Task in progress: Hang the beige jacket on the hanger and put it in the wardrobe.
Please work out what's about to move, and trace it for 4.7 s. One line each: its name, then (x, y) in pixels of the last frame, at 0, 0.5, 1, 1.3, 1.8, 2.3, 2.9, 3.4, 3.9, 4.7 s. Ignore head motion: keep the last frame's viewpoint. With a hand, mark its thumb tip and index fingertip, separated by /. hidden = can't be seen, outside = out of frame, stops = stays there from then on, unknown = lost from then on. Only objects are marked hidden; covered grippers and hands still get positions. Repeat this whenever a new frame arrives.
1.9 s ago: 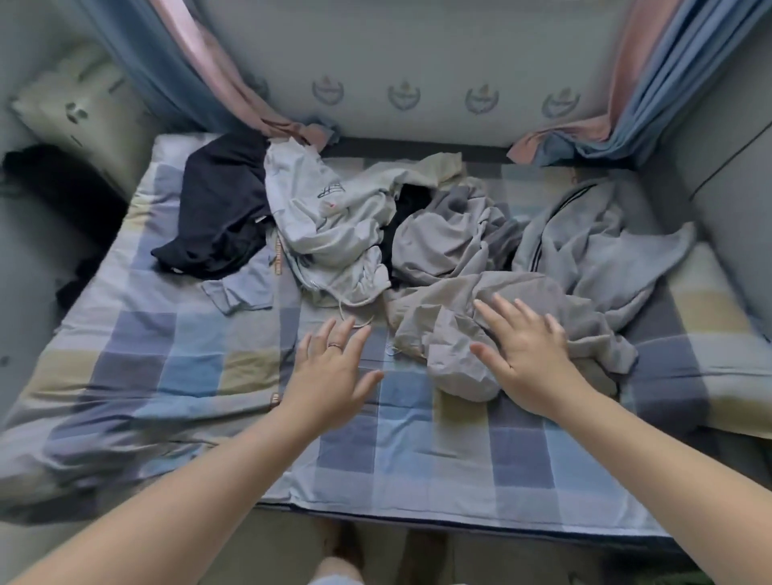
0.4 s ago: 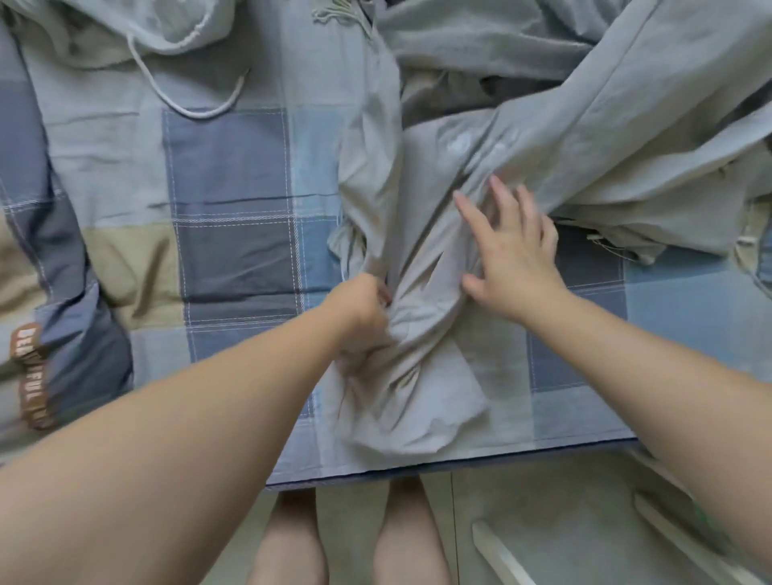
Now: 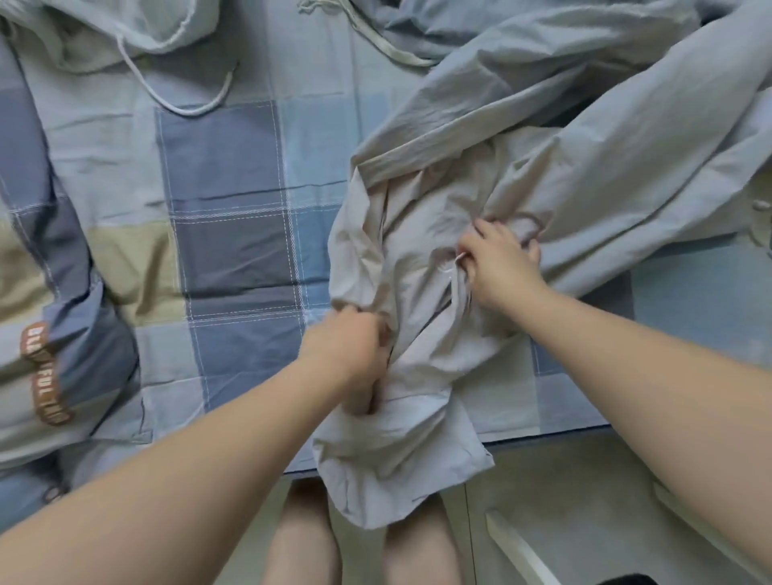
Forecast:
beige zip jacket: (464, 229) (484, 269) (489, 265) (559, 347) hidden hidden hidden hidden hidden hidden
left hand: (380, 346)/(380, 342) (464, 243)/(474, 201) (440, 236)/(454, 221) (399, 209)/(440, 131) unknown
right hand: (468, 258)/(456, 253) (481, 287)/(478, 274) (541, 242)/(529, 241) (742, 229)/outside unknown

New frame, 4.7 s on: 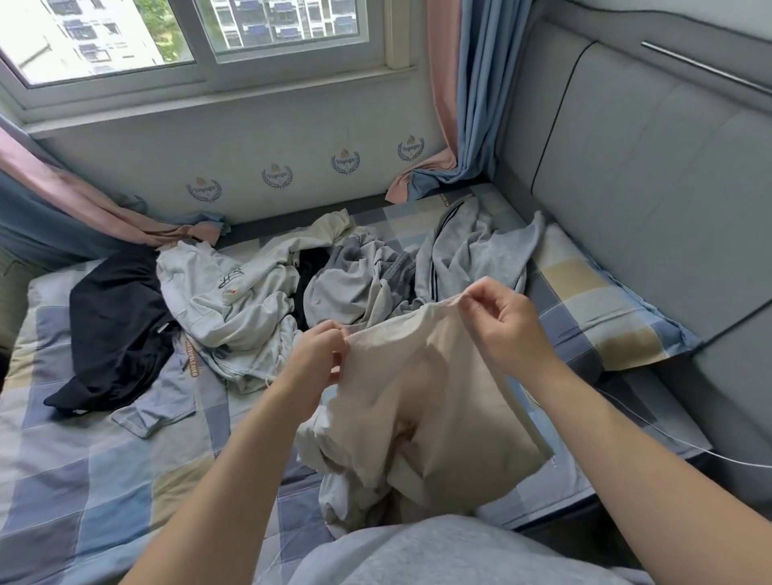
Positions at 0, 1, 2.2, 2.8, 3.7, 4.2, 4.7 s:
beige zip jacket: (416, 416) (391, 408) (407, 407) (442, 388) (438, 410) (482, 358) (477, 351)
left hand: (347, 353)/(345, 345) (322, 282)/(333, 296) (421, 349)/(388, 294) (396, 355)/(396, 387) (394, 315)/(387, 304) (475, 415)/(464, 421) (453, 386)/(450, 394)
right hand: (458, 297)/(458, 311) (458, 392)/(473, 406) (450, 298)/(449, 312) (500, 225)/(496, 221) (482, 332)/(467, 337) (542, 222)/(504, 223) (566, 225)/(521, 232)

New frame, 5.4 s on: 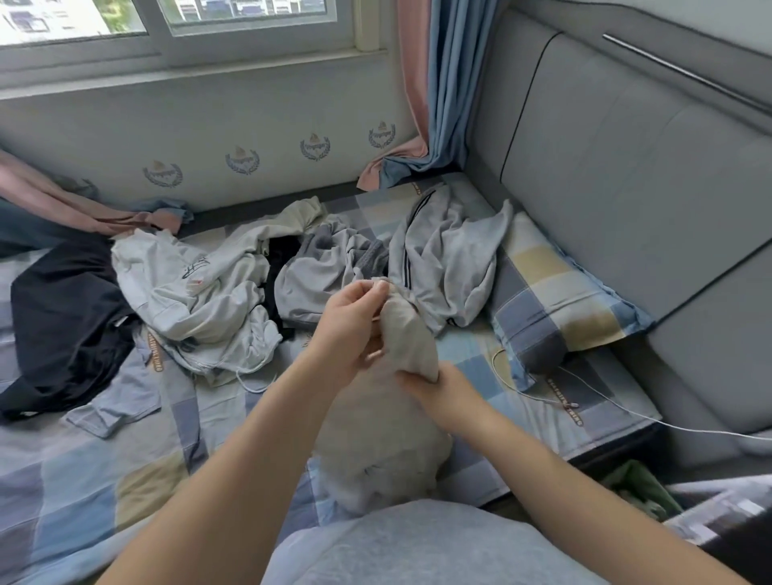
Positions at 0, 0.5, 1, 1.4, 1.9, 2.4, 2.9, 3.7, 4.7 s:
beige zip jacket: (384, 416) (437, 362) (425, 373) (414, 386) (410, 394) (414, 416) (411, 402) (411, 407) (400, 500)
left hand: (389, 284)/(394, 294) (419, 384)/(414, 420) (348, 317)/(355, 331) (349, 296)/(359, 309) (316, 302)/(325, 316) (360, 321)/(355, 346) (320, 391)/(319, 399) (319, 373)/(336, 376) (301, 457)/(316, 454)
right hand: (396, 373)/(394, 383) (468, 293)/(449, 295) (495, 301)/(484, 313) (452, 323)/(482, 323) (489, 372)/(481, 350) (482, 382)/(493, 390) (481, 376)/(479, 371) (509, 391)/(492, 385) (518, 548)/(502, 536)

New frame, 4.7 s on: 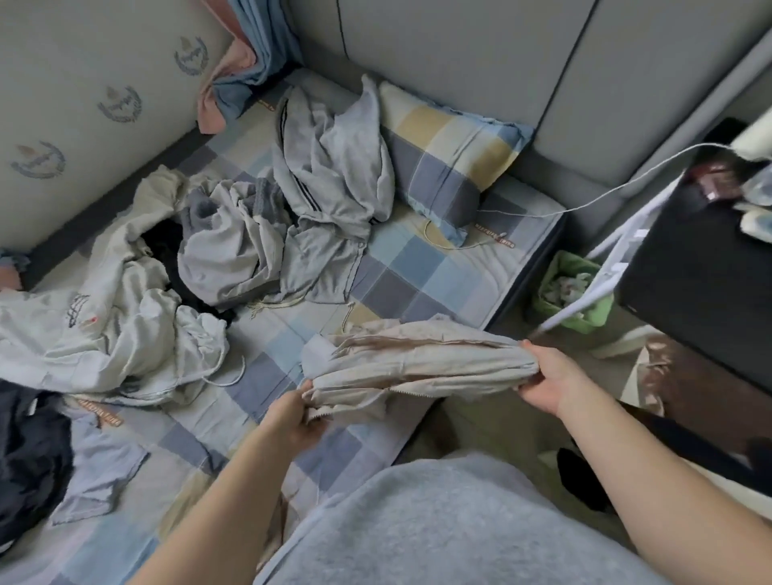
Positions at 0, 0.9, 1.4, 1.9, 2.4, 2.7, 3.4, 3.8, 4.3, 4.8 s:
beige zip jacket: (416, 368) outside outside hidden hidden hidden hidden hidden hidden hidden
left hand: (316, 391)/(327, 379) (544, 577)/(514, 583) outside unknown
right hand: (518, 343)/(503, 343) outside unknown

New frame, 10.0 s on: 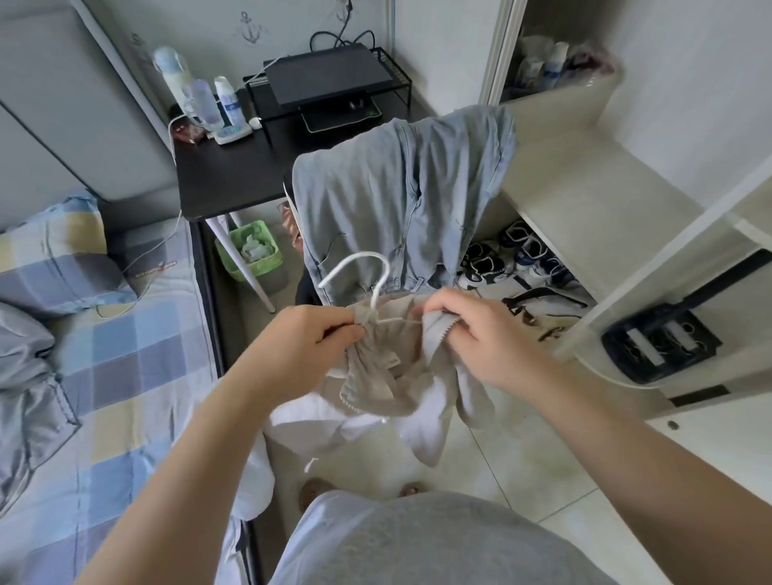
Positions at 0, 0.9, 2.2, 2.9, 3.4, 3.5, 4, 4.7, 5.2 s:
beige zip jacket: (380, 386) (420, 375) (400, 387) (388, 352) (382, 377) (386, 369) (399, 372) (422, 368) (432, 382)
white wire hanger: (376, 326) (426, 303) (406, 320) (390, 304) (388, 312) (392, 298) (415, 300) (428, 310) (436, 304)
left hand: (358, 327)/(342, 353) (366, 304)/(362, 308) (345, 311)/(357, 303) (348, 316)/(361, 323) (363, 323)/(355, 349) (360, 311)/(359, 336) (372, 295)/(386, 290) (310, 267)/(322, 276) (363, 298)/(354, 298)
right hand: (442, 322)/(427, 327) (424, 285)/(406, 305) (411, 314)/(403, 314) (481, 269)/(491, 263) (427, 281)/(425, 269) (421, 294)/(412, 267) (404, 296)/(408, 304) (431, 298)/(428, 319) (431, 297)/(432, 319)

